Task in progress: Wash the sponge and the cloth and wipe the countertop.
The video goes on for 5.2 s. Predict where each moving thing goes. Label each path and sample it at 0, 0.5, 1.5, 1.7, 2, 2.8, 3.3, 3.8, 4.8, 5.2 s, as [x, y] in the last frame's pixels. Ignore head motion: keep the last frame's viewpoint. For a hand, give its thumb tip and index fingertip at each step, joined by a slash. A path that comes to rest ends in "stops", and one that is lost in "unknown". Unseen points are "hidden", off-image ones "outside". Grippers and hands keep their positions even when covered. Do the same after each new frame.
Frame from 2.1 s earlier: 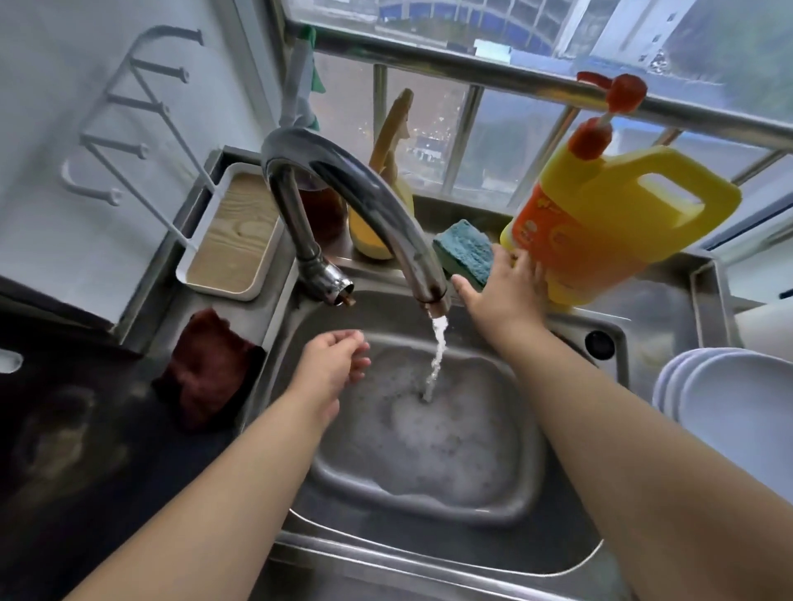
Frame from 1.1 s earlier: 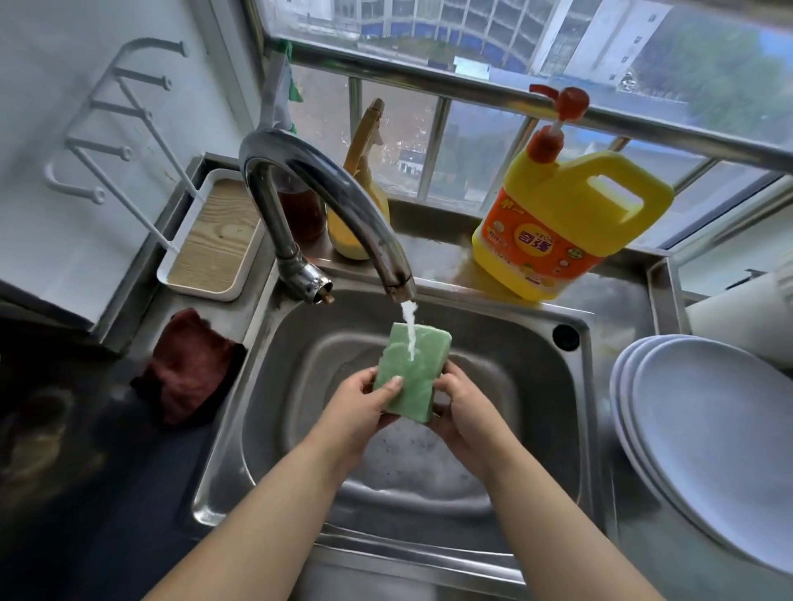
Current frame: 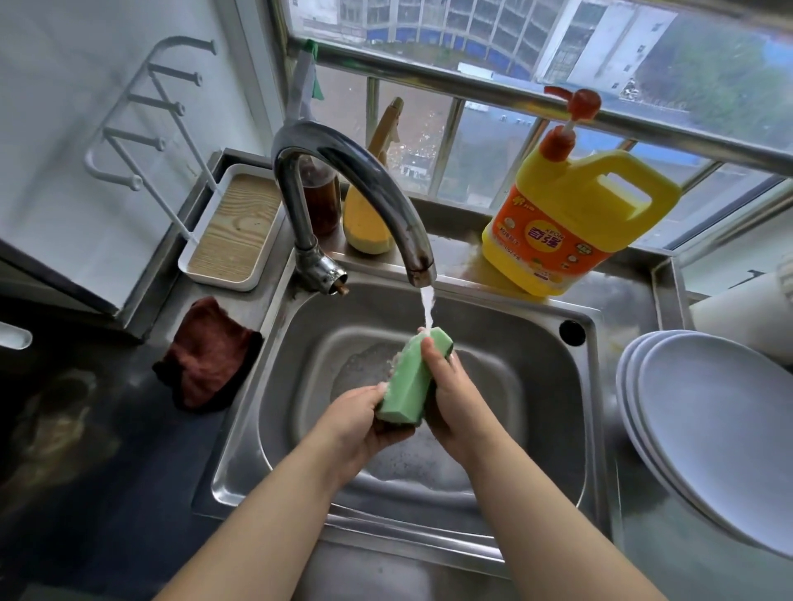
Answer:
green sponge with dark scouring side: [411, 378] [407, 361] [410, 354] [408, 350] [389, 369] [328, 379] [338, 361] [367, 356] [380, 369] [373, 381]
left hand: [389, 379]/[413, 390] [390, 342]/[429, 354] [396, 334]/[417, 344] [406, 319]/[420, 345] [419, 346]/[424, 360] [340, 372]/[337, 370] [353, 362]/[342, 362] [391, 360]/[391, 366] [404, 351]/[417, 346] [398, 372]/[408, 364]
right hand: [416, 336]/[409, 337] [376, 369]/[418, 317] [400, 343]/[395, 361] [404, 341]/[395, 365] [399, 341]/[375, 366] [412, 320]/[405, 328] [389, 354]/[392, 337] [357, 360]/[351, 363] [370, 334]/[361, 338] [402, 318]/[387, 338]

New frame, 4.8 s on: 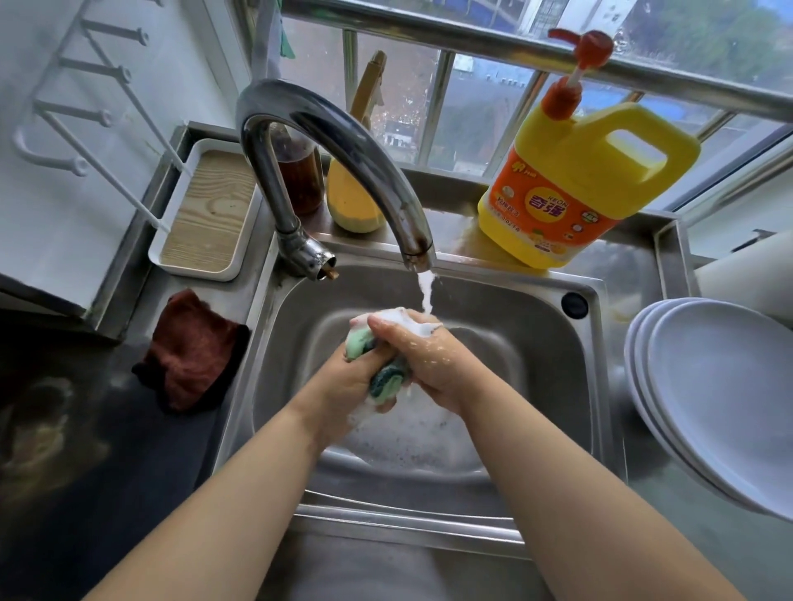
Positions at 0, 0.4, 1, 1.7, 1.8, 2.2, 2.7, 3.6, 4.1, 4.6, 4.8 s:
green sponge with dark scouring side: [378, 359] [371, 372] [354, 375] [430, 343] [450, 342] [507, 378] [510, 394] [507, 407] [411, 364] [385, 391] [379, 384]
left hand: [403, 339]/[416, 332] [398, 362]/[407, 351] [378, 363]/[376, 343] [380, 326]/[399, 326] [393, 320]/[410, 323] [451, 313]/[465, 319] [426, 288]/[450, 291] [421, 269]/[450, 272] [391, 371]/[390, 362] [371, 402]/[384, 397] [376, 384]/[380, 391]
right hand: [365, 323]/[356, 327] [398, 303]/[384, 324] [397, 300]/[384, 308] [448, 314]/[439, 321] [471, 314]/[464, 322] [531, 350]/[525, 357] [537, 368]/[530, 372] [535, 381]/[528, 385] [455, 334]/[415, 345] [390, 355]/[349, 372] [347, 357]/[354, 361]

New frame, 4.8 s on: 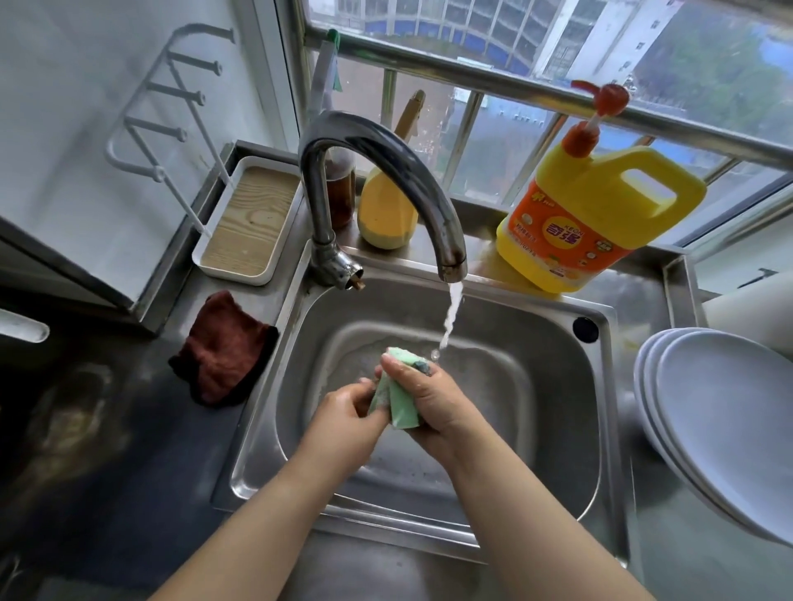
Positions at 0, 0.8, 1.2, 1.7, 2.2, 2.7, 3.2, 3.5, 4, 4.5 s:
green sponge with dark scouring side: [401, 389] [437, 391] [448, 417] [513, 417] [487, 385] [350, 371] [334, 386] [346, 381] [363, 378] [365, 376]
left hand: [398, 389]/[401, 396] [344, 405]/[353, 404] [357, 407]/[367, 408] [449, 335]/[466, 342] [482, 360]/[465, 361] [369, 397]/[356, 375] [353, 419]/[330, 381] [363, 413]/[345, 378] [383, 409]/[356, 376] [382, 405]/[360, 373]
right hand: [375, 360]/[378, 366] [414, 339]/[417, 354] [436, 380]/[440, 393] [502, 376]/[505, 385] [521, 343]/[470, 364] [454, 340]/[424, 342] [424, 293]/[418, 295] [427, 302]/[424, 316] [455, 331]/[440, 334] [427, 324]/[423, 335]

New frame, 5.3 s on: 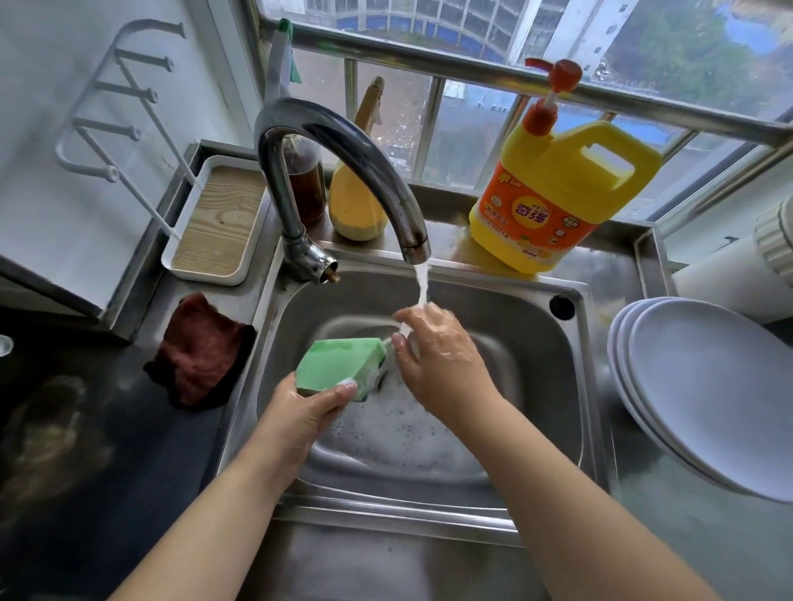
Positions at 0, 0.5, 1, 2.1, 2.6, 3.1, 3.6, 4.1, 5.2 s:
green sponge with dark scouring side: [341, 368] [404, 325] [435, 302] [399, 341] [446, 336] [417, 322] [416, 358] [424, 361] [441, 376]
left hand: [358, 388]/[342, 369] [384, 334]/[379, 319] [406, 308]/[417, 306] [387, 351]/[377, 321] [427, 329]/[439, 314] [401, 314]/[407, 298] [401, 354]/[405, 334] [387, 351]/[399, 340] [324, 254]/[346, 279]
right hand: [393, 333]/[392, 318] [444, 330]/[443, 309] [461, 309]/[461, 298] [439, 377]/[431, 343] [471, 351]/[473, 337] [436, 343]/[437, 328] [435, 346]/[432, 336] [438, 336]/[419, 341] [439, 358]/[431, 363]

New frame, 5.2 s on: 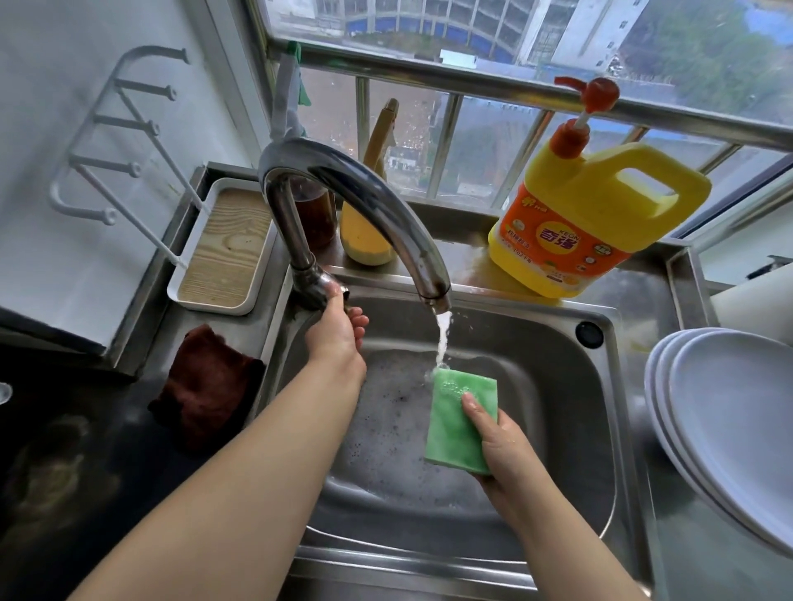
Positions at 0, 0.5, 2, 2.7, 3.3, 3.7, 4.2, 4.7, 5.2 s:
green sponge with dark scouring side: [461, 420] [455, 434] [345, 399] [218, 276] [212, 280] stops
yellow dish soap jug with pump: [589, 218] [589, 218] [589, 218] [589, 218] [589, 218] [589, 218] [589, 218] [517, 211] [482, 210]
left hand: [335, 282]/[359, 308] [372, 326]/[378, 340] [370, 454]/[331, 392] [240, 296]/[180, 277] [327, 412]/[327, 387] [272, 408]/[273, 385] [420, 351]/[426, 337] [405, 341]/[407, 331] [390, 332]/[391, 326]
right hand: [458, 396]/[449, 399] [452, 417]/[453, 417] [338, 396]/[355, 391] [377, 403]/[365, 405] [424, 501]/[423, 437] [431, 455]/[419, 444] [628, 195]/[673, 130] [570, 154]/[580, 125] [521, 155]/[516, 122]

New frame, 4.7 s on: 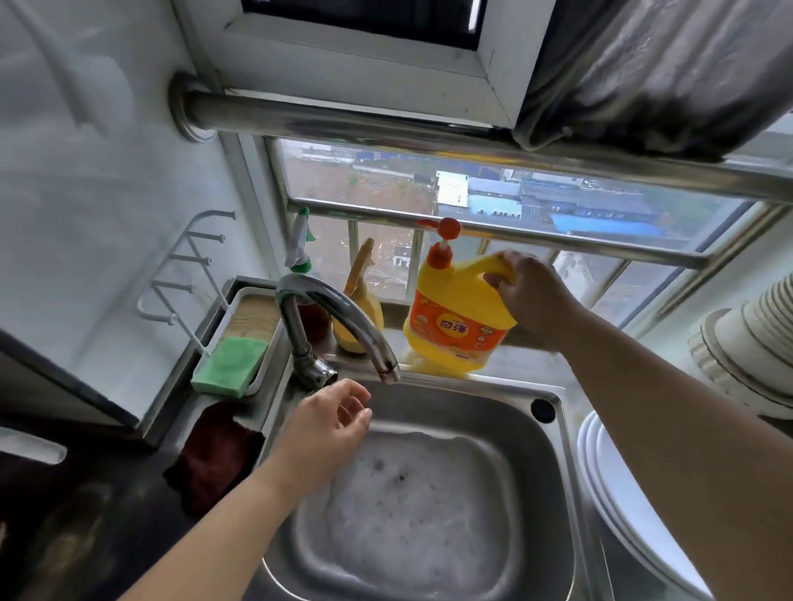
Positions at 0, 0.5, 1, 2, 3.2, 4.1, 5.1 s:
dark red cloth: [214, 457] [214, 457] [214, 457] [254, 428] [402, 499] [397, 468] [387, 452]
yellow dish soap jug with pump: [458, 311] [436, 311] stops
left hand: [372, 407]/[373, 400] [360, 401]/[361, 396] [341, 426]/[343, 422] [242, 418]/[254, 416] [337, 382]/[335, 390] [378, 430]/[407, 443] [360, 396]/[388, 409]
right hand: [486, 274]/[494, 255] [454, 274]/[452, 252] [454, 342]/[462, 326] [309, 481]/[331, 443] [410, 469]/[406, 469] [411, 441]/[418, 432] [408, 443]/[403, 446]

